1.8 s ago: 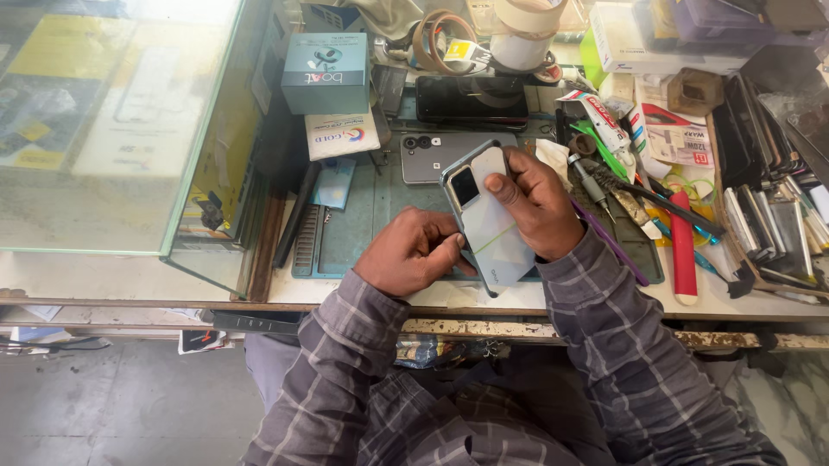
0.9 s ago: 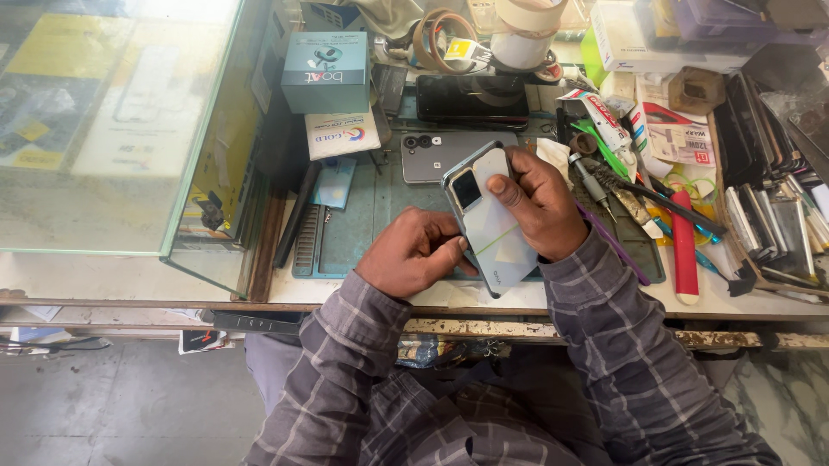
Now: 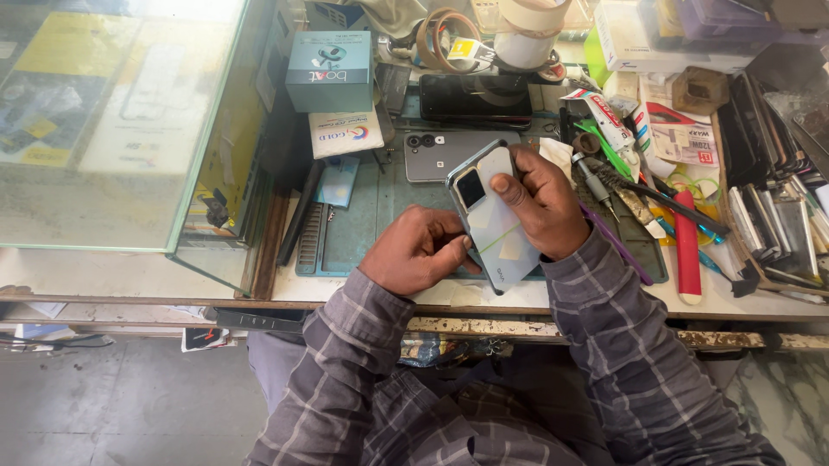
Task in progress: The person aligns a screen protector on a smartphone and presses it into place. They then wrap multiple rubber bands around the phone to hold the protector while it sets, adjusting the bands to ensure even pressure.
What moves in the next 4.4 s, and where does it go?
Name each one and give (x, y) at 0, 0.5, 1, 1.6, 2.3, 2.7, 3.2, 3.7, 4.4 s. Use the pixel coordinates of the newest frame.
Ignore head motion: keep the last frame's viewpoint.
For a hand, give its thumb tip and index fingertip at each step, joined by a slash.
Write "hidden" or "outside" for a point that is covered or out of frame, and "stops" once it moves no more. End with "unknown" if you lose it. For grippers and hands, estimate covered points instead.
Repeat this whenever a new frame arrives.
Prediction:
iridescent light-blue Vivo smartphone: (497, 219) (494, 217) (482, 203) (548, 216) (554, 214) (556, 216) (559, 214) (558, 212) (500, 246)
teal boAt box: (329, 71) (329, 71) (329, 71) (329, 71) (340, 73) (350, 62) (349, 68) (344, 66) (341, 61)
white box labelled GOLD: (346, 132) (346, 132) (346, 132) (346, 132) (346, 132) (364, 93) (363, 113) (354, 114) (340, 117)
green rubber band: (500, 238) (497, 237) (490, 219) (559, 229) (567, 231) (571, 230) (573, 230) (573, 230) (514, 257)
left hand: (467, 243)/(483, 248) (480, 239)/(464, 255) (470, 209)/(468, 224) (499, 265)/(496, 228) (330, 131)/(362, 46) (320, 91)/(333, 26) (329, 81)/(336, 62) (350, 119)/(370, 58) (482, 250)/(468, 176)
right hand: (498, 180)/(483, 166) (495, 183)/(483, 170) (477, 230)/(509, 147) (530, 253)/(582, 176) (530, 257)/(587, 176) (533, 259)/(588, 178) (535, 258)/(593, 177) (538, 259)/(594, 178) (509, 285)/(515, 211)

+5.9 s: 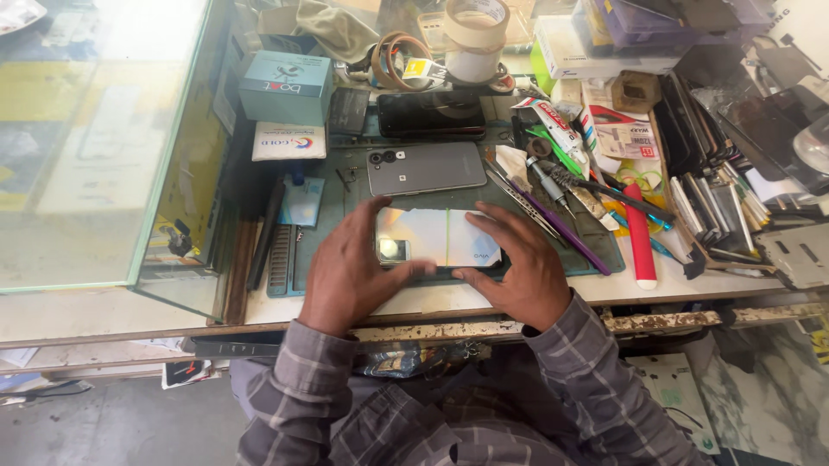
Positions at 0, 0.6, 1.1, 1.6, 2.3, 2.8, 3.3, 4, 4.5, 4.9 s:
left hand: (431, 265)/(384, 199) (431, 280)/(383, 211) (400, 244)/(381, 209) (401, 252)/(394, 214) (385, 240)/(385, 212) (404, 257)/(388, 220) (371, 255)/(362, 235) (377, 268)/(360, 244) (374, 262)/(372, 242) (371, 243)/(370, 252)
right hand: (458, 275)/(471, 216) (458, 276)/(472, 224) (534, 228)/(521, 213) (528, 268)/(514, 257) (518, 271)/(510, 264) (474, 289)/(470, 269) (465, 287)/(464, 270) (466, 283)/(463, 268) (492, 258)/(492, 233) (493, 267)/(503, 233)

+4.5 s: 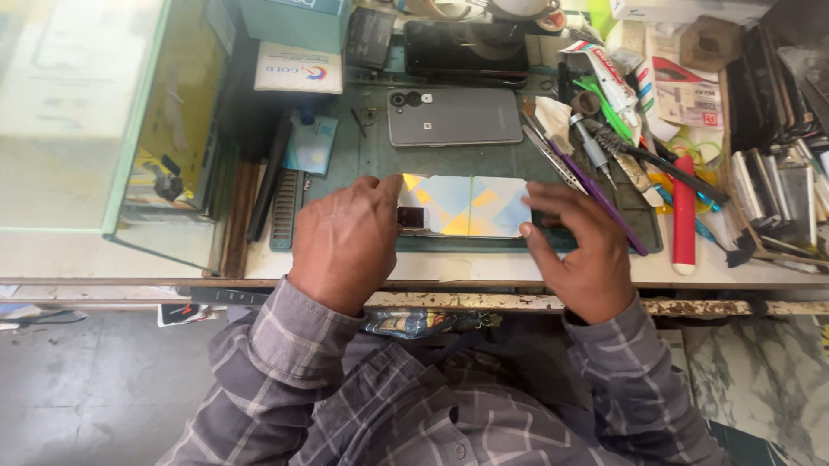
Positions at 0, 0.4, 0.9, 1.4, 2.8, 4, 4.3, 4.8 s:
left hand: (389, 218)/(389, 196) (387, 196)/(385, 206) (406, 175)/(391, 200) (421, 192)/(412, 203) (435, 198)/(428, 180) (421, 229)/(420, 188) (423, 239)/(403, 191) (415, 206)/(419, 181)
right hand: (524, 226)/(527, 198) (522, 235)/(540, 198) (524, 235)/(545, 219) (528, 235)/(540, 207) (513, 237)/(526, 208) (523, 234)/(516, 200) (520, 240)/(520, 210) (529, 240)/(520, 209)

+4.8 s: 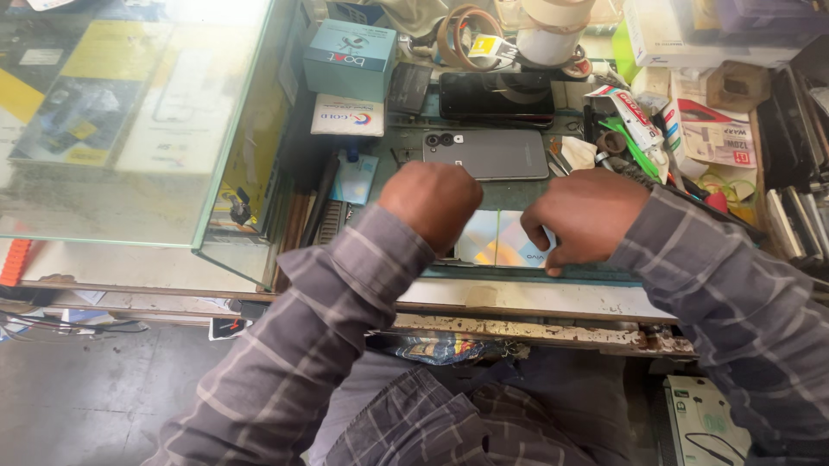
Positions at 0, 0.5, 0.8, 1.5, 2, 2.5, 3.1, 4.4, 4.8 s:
iridescent light-blue Vivo smartphone: (491, 238) (488, 240) (486, 242) (488, 241) (488, 239) (498, 233) (495, 234) (526, 215) (527, 227)
green rubber band: (499, 238) (499, 238) (499, 238) (499, 238) (499, 238) (499, 238) (499, 238) (533, 214) (531, 228)
left hand: (448, 240)/(452, 217) (448, 265)/(452, 225) (464, 217)/(464, 217) (454, 217)/(457, 220) (439, 224)/(439, 224) (450, 250)/(436, 232) (445, 246)/(435, 236) (472, 217)/(456, 156) (460, 178)/(495, 174)
right hand: (557, 274)/(547, 244) (551, 268)/(550, 243) (541, 278)/(549, 244) (545, 276)/(549, 246) (542, 273)/(557, 244) (565, 253)/(572, 232) (558, 260)/(580, 243) (591, 245)/(577, 207) (572, 275)/(595, 256)

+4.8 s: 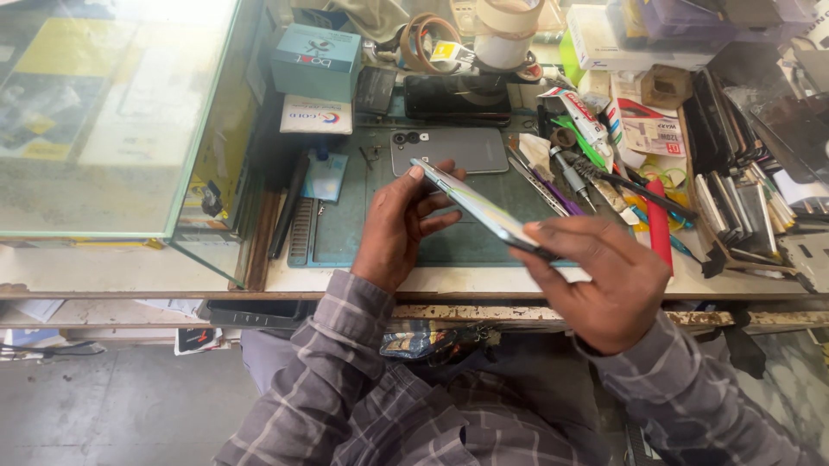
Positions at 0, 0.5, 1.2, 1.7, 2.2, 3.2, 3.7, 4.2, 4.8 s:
iridescent light-blue Vivo smartphone: (479, 211) (471, 212) (468, 212) (476, 214) (473, 219) (436, 228) (440, 243) (434, 237) (413, 221)
green rubber band: (483, 212) (475, 215) (474, 214) (482, 214) (479, 220) (450, 235) (448, 258) (479, 267) (564, 223)
left hand: (416, 170)/(449, 166) (412, 173)/(444, 173) (394, 188)/(408, 172) (419, 205)/(408, 199) (416, 203)/(410, 198) (435, 214)/(446, 186) (443, 223)/(457, 208) (424, 215)/(442, 197) (394, 200)/(417, 179)
right hand: (520, 250)/(539, 230) (513, 264)/(531, 241) (541, 229)/(517, 194) (530, 221)/(520, 199) (533, 216)/(522, 217) (489, 241)/(486, 217) (468, 250)/(465, 237) (498, 261)/(510, 251) (567, 228)/(575, 222)

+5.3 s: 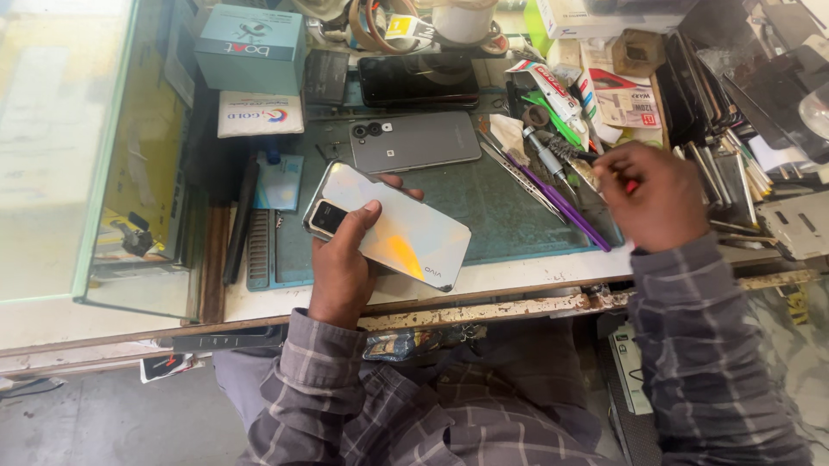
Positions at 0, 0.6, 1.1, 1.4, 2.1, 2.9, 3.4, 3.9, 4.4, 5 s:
iridescent light-blue Vivo smartphone: (389, 227) (400, 229) (402, 229) (403, 231) (404, 232) (401, 231) (405, 237) (405, 260) (410, 284) (397, 253)
bunch of coloured rubber bands: (638, 151) (638, 151) (648, 147) (644, 147) (583, 172) (508, 203) stops
green rubber band: hidden hidden hidden hidden hidden hidden (490, 181) (420, 200) (405, 187) (463, 303)
left hand: (373, 209)/(390, 182) (385, 210)/(397, 178) (392, 211)/(405, 182) (396, 211)/(408, 185) (398, 214)/(410, 189) (393, 213)/(405, 188) (398, 219)/(412, 194) (400, 238)/(425, 209) (410, 262)/(427, 213) (374, 218)/(411, 212)
right hand: (597, 170)/(602, 162) (668, 142)/(658, 141) (663, 135)/(658, 145) (664, 136)/(669, 153) (656, 143)/(672, 141) (525, 198)/(526, 189) (500, 197)/(501, 189) (434, 216)/(436, 211) (423, 171)/(406, 173) (475, 324)/(480, 315)

